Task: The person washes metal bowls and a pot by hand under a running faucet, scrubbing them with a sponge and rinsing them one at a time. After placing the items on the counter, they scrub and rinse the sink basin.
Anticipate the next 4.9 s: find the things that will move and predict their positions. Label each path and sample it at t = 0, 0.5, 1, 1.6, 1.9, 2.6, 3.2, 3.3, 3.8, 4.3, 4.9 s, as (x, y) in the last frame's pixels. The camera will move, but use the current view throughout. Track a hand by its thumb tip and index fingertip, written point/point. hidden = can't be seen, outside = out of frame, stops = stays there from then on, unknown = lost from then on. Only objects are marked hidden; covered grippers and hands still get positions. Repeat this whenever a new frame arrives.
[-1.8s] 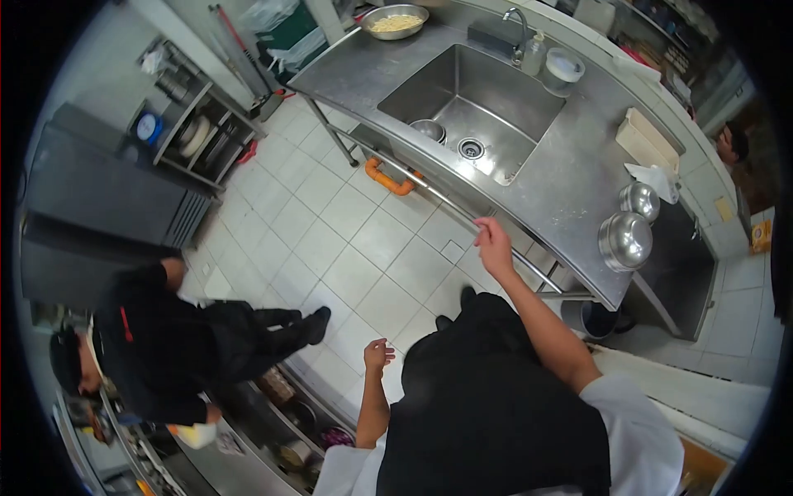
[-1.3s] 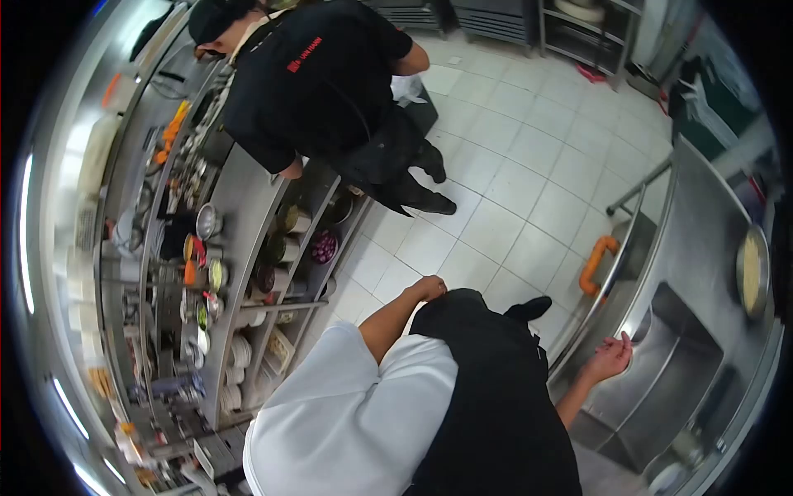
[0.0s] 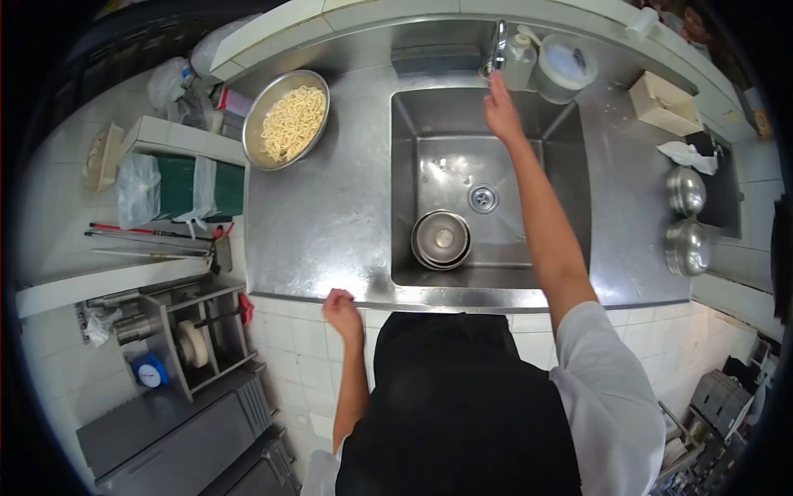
small steel bowl: (441, 237) (441, 237) (445, 237) (451, 236) (451, 224) (479, 154) (488, 165) (484, 170) (470, 164) (477, 179) (477, 160)
left hand: (345, 298)/(351, 298) (436, 222)/(441, 224) (512, 110)/(523, 113) (442, 228)/(446, 219) (440, 213)/(439, 209) (459, 158)/(445, 151) (494, 158)/(497, 151) (484, 148)/(487, 145) (461, 179)/(448, 167) (469, 155)/(469, 151) (479, 183)/(480, 185)
right hand: (488, 93)/(490, 72) (476, 109)/(472, 112) (501, 123)/(497, 117) (476, 146)/(469, 145) (462, 240)/(479, 237) (488, 175)/(483, 175) (496, 165)/(497, 154) (499, 158)/(500, 151) (479, 182)/(475, 183) (485, 156)/(482, 153) (475, 154)/(490, 145)

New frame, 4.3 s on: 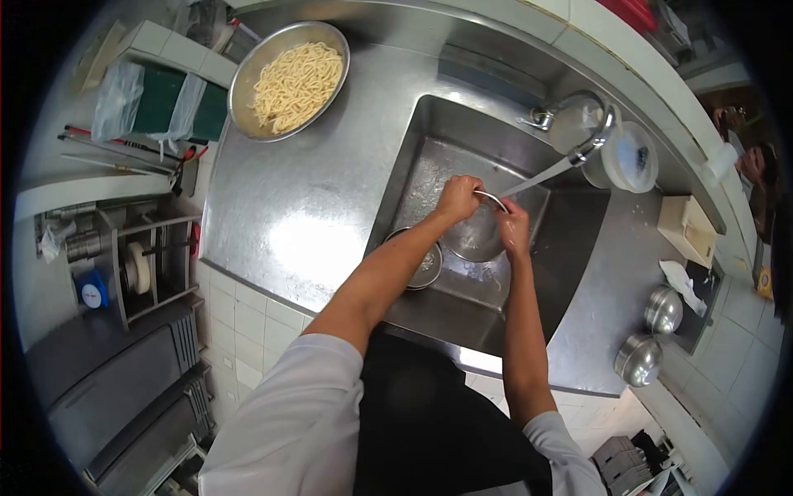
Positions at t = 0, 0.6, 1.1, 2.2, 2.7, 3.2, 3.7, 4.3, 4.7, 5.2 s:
small steel bowl: (476, 228) (484, 205) (476, 195) (614, 323) stops
small steel bowl: (419, 262) (419, 262) (419, 262) (490, 191) (494, 200) (472, 208) (486, 205) (483, 202) (504, 206) (632, 247)
left hand: (478, 198)/(480, 192) (473, 220)/(473, 221) (430, 201)/(433, 191) (482, 213)/(483, 217) (495, 180)/(499, 172) (460, 221)/(457, 195) (473, 213)/(474, 180) (470, 199)/(469, 175) (486, 200)/(487, 186) (494, 192)/(501, 173)
right hand: (494, 208)/(492, 201) (488, 215)/(506, 203) (477, 217)/(484, 204) (503, 202)/(498, 202) (510, 202)/(521, 193) (501, 215)/(505, 218) (505, 220)/(507, 222) (505, 217)/(508, 223) (532, 233)/(535, 236) (639, 274)/(647, 276)

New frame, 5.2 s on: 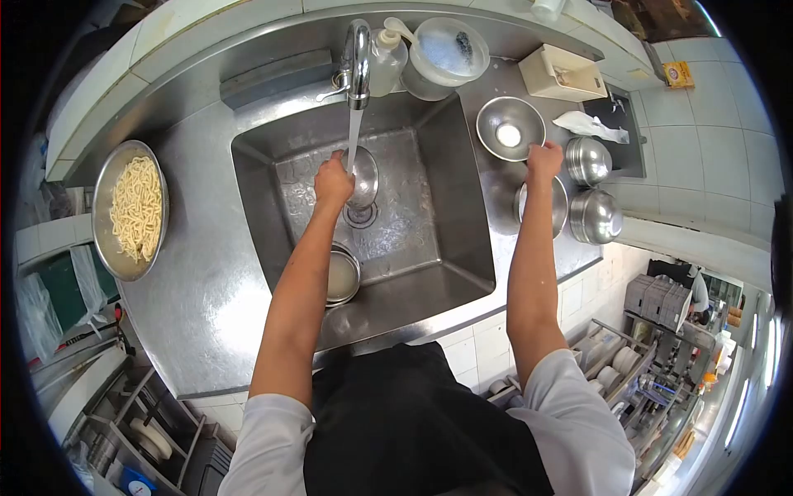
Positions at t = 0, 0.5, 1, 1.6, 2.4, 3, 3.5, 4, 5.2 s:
small steel bowl: (511, 128) (523, 131) (523, 131) (361, 201) (516, 131) (514, 124) stops
small steel bowl: (356, 177) (341, 190) (370, 173) (328, 199) hidden hidden hidden hidden hidden
small steel bowl: (337, 274) (337, 274) (337, 274) (337, 274) (334, 276) (351, 170) (345, 199) (343, 174) (571, 198)
small steel bowl: hidden hidden hidden hidden hidden (315, 266) (315, 266) (315, 266) (334, 269)
left hand: (346, 173)/(343, 152) (332, 209)/(325, 203) (349, 179)/(351, 155) (325, 197)/(315, 179) (328, 265)/(330, 253) (347, 192)/(337, 181) (352, 175)/(345, 167) (341, 165)/(342, 163) (319, 258)/(319, 246)
right hand: (536, 147)/(545, 143) (360, 189)/(357, 188) (464, 158)/(460, 151) (379, 217)/(388, 208) (521, 151)/(533, 147) (355, 188)/(352, 189) (359, 185)/(357, 181) (357, 146)/(340, 152) (576, 224)/(577, 216)

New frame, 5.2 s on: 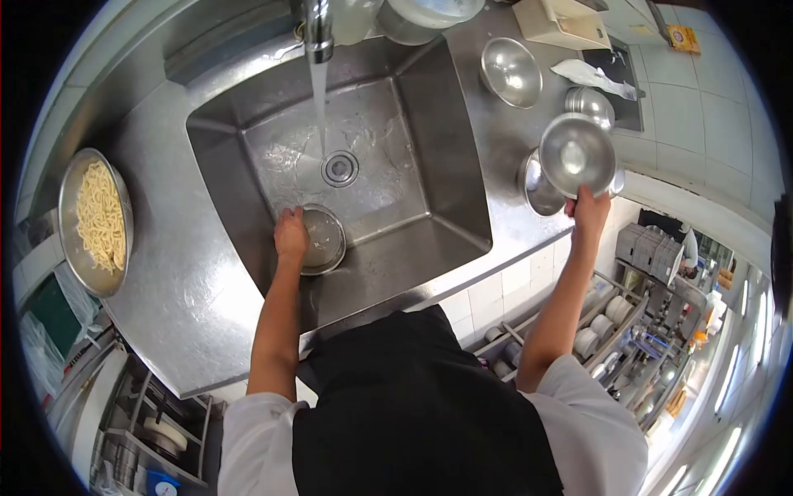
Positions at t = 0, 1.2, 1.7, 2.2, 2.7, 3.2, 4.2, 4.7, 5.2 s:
small steel bowl: (577, 155) (552, 178) (552, 178) (552, 178) (552, 178) (552, 178) (552, 178) (552, 178) hidden
small steel bowl: (317, 238) (313, 237) (309, 179) (309, 161) (324, 154) (339, 169) (317, 123) (496, 121) (546, 174)
left hand: (300, 227)/(298, 214) (343, 257)/(336, 253) (312, 192)/(305, 191) (296, 141)/(294, 126) (305, 161)/(303, 153) (323, 152)/(314, 142) (320, 152)/(307, 149) (331, 232)/(322, 228) (346, 260)/(337, 257)
right hand: (582, 184)/(582, 175) (326, 200)/(320, 195) (309, 131)/(310, 134) (316, 136)/(306, 124) (334, 140)/(343, 134) (349, 156)/(355, 155) (332, 132)/(328, 125) (532, 147)/(550, 121) (396, 221)/(398, 223)

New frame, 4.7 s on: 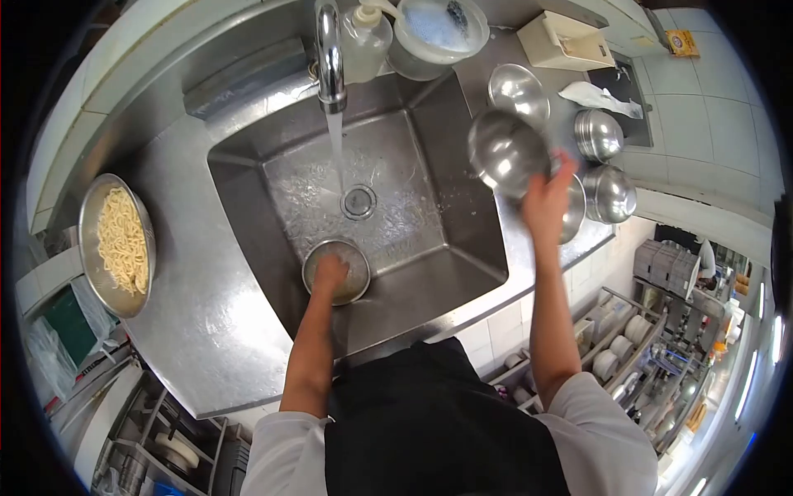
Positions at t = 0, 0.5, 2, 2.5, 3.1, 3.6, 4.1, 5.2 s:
small steel bowl: (508, 153) (559, 202) (559, 202) (559, 202) (559, 202) (559, 202) (559, 202) hidden
small steel bowl: (336, 272) (332, 271) (330, 198) (330, 174) (347, 190) (308, 211) (562, 225) (557, 209)
small steel bowl: hidden hidden (314, 160) (314, 160) (314, 160) (314, 160) (319, 167) (339, 182)
left hand: (351, 264)/(342, 261) (366, 292)/(357, 289) (323, 163)/(319, 142) (334, 192)/(332, 189) (349, 171)/(357, 163) (300, 187)/(315, 171) (328, 196)/(328, 195) (294, 187)/(306, 183)
right hand: (542, 179)/(559, 152) (414, 255)/(416, 256) (344, 171)/(333, 158) (352, 164)/(345, 146) (387, 214)/(371, 166) (346, 215)/(326, 181) (576, 251)/(581, 242) (362, 153)/(339, 165)

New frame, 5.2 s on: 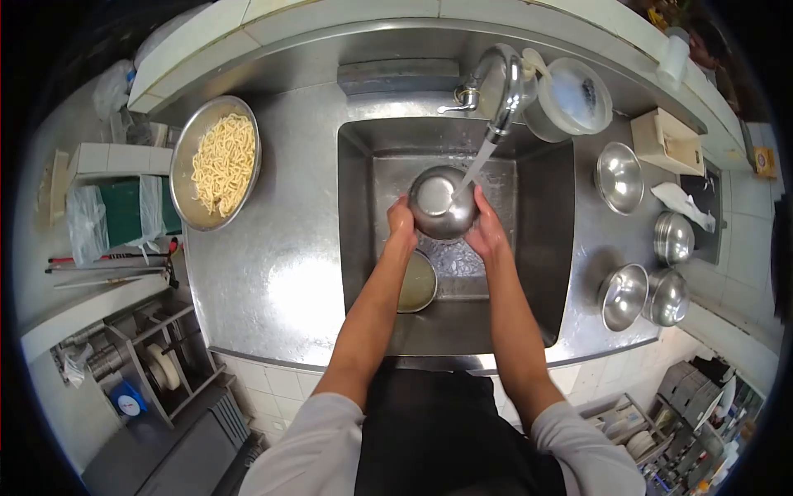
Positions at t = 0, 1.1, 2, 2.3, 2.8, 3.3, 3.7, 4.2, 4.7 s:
small steel bowl: (442, 202) (436, 199) (648, 311) (623, 298) stops
small steel bowl: hidden hidden (432, 205) (432, 203) (435, 208) (443, 212) (468, 195) (450, 223) (453, 201)
left hand: (404, 190)/(415, 191) (424, 209)/(424, 212) (431, 238)/(429, 229) (432, 232)/(435, 230) (438, 213)/(436, 214) (436, 217)/(434, 219) (443, 198)/(449, 199) (425, 188)/(428, 200) (427, 199)/(425, 191)
right hand: (478, 184)/(455, 187) (466, 225)/(462, 200) (639, 331)/(638, 332) (598, 320)/(575, 336) (434, 220)/(453, 210) (445, 227)/(460, 220) (451, 210)/(454, 192) (473, 211)/(464, 218) (472, 201)/(468, 197)

